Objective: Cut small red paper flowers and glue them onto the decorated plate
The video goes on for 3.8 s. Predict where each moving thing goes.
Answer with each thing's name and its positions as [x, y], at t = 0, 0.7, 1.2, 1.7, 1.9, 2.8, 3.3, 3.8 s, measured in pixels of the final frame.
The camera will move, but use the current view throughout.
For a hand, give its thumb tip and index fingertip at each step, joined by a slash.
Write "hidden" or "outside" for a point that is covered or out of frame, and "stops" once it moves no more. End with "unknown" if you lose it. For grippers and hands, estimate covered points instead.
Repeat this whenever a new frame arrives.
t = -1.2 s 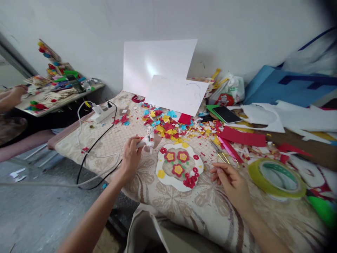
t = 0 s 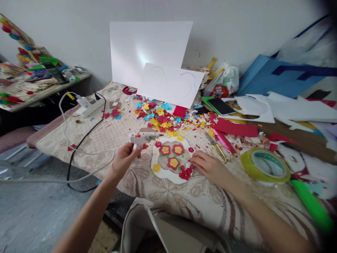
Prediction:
white hot glue gun: [141, 138] [138, 138] [138, 140] [143, 144] [145, 145] [149, 148] [149, 149] [148, 159]
bunch of small red paper flowers: [185, 173] [185, 173] [185, 173] [185, 173] [185, 173] [195, 176] stops
left hand: [142, 148]/[141, 151] [141, 147]/[139, 148] [140, 150]/[139, 149] [144, 154]/[144, 151] [145, 156]/[145, 153] [148, 159]/[147, 155] [148, 160]/[148, 156] [145, 169]/[144, 168]
right hand: [195, 164]/[188, 163] [201, 163]/[195, 162] [203, 160]/[199, 159] [203, 160]/[199, 159] [200, 164]/[196, 163] [205, 182]/[198, 181] [206, 185]/[198, 183] [206, 181]/[199, 178]

